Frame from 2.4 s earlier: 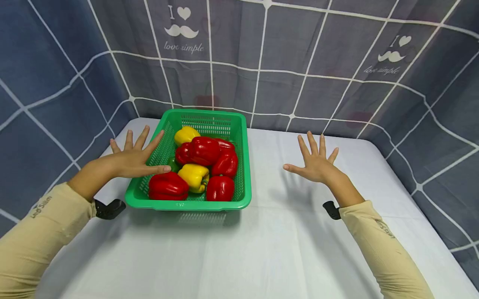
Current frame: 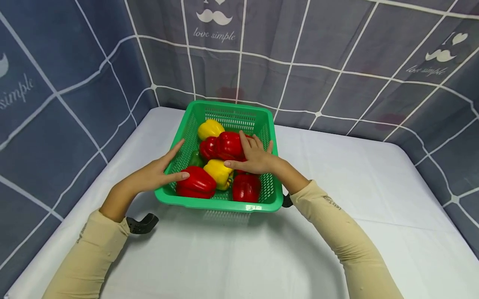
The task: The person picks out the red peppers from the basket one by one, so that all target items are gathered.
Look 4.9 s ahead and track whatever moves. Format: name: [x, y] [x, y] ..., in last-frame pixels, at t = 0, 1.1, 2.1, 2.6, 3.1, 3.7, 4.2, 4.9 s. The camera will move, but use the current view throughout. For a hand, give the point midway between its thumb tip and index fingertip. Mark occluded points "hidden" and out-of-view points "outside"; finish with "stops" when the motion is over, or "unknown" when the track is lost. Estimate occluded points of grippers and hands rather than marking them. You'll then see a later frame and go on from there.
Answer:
red bell pepper: [230, 145] [230, 142] [232, 140] [232, 145] [235, 145] [239, 143] [249, 139] [260, 132]
right hand: [231, 145] [224, 140] [227, 141] [228, 143] [232, 142] [238, 141] [249, 136] [261, 130]

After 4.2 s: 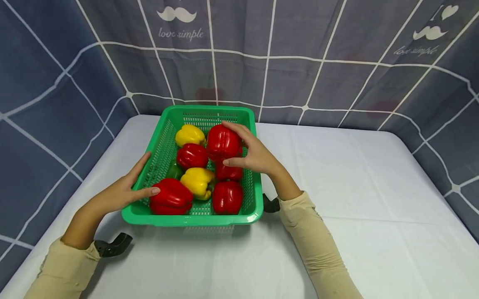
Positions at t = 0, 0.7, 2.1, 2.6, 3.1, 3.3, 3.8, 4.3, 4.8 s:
red bell pepper: [224, 143] [235, 134] [268, 128] [273, 128] [274, 130] [275, 131] [273, 134] [272, 136] [269, 141]
right hand: [220, 141] [233, 133] [268, 126] [273, 127] [274, 129] [274, 130] [272, 134] [270, 136] [267, 140]

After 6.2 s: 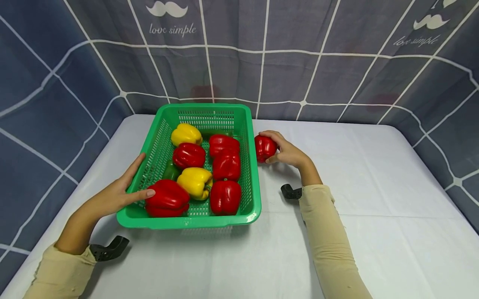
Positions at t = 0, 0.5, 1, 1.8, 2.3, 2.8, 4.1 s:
right hand: [263, 147] [262, 148] [264, 147] [265, 146] [266, 143] [265, 139] [240, 144]

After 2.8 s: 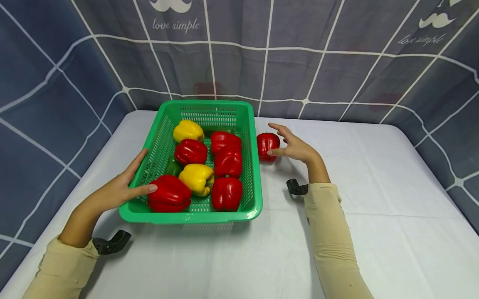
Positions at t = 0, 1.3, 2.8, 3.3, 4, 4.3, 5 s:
right hand: [267, 137] [242, 141] [224, 161] stops

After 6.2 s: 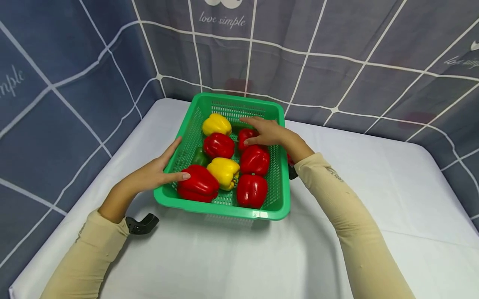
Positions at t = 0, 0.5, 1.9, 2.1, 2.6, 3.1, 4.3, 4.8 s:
red bell pepper: [249, 139] [248, 139] [260, 123] [266, 120] [281, 119] [286, 125] [327, 155] [322, 160]
right hand: [240, 130] [240, 135] [252, 114] [259, 111] [275, 106] [280, 112] [324, 142] [319, 147]

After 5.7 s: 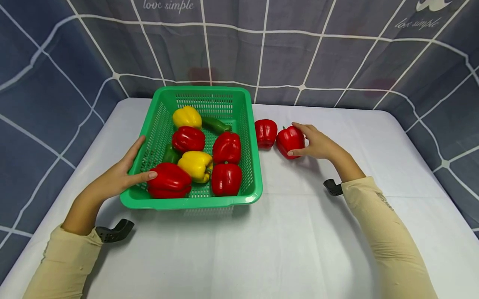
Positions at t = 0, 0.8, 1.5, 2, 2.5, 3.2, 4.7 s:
right hand: [291, 138] [293, 132] [294, 130] [293, 129] [274, 126] [234, 143] [222, 177]

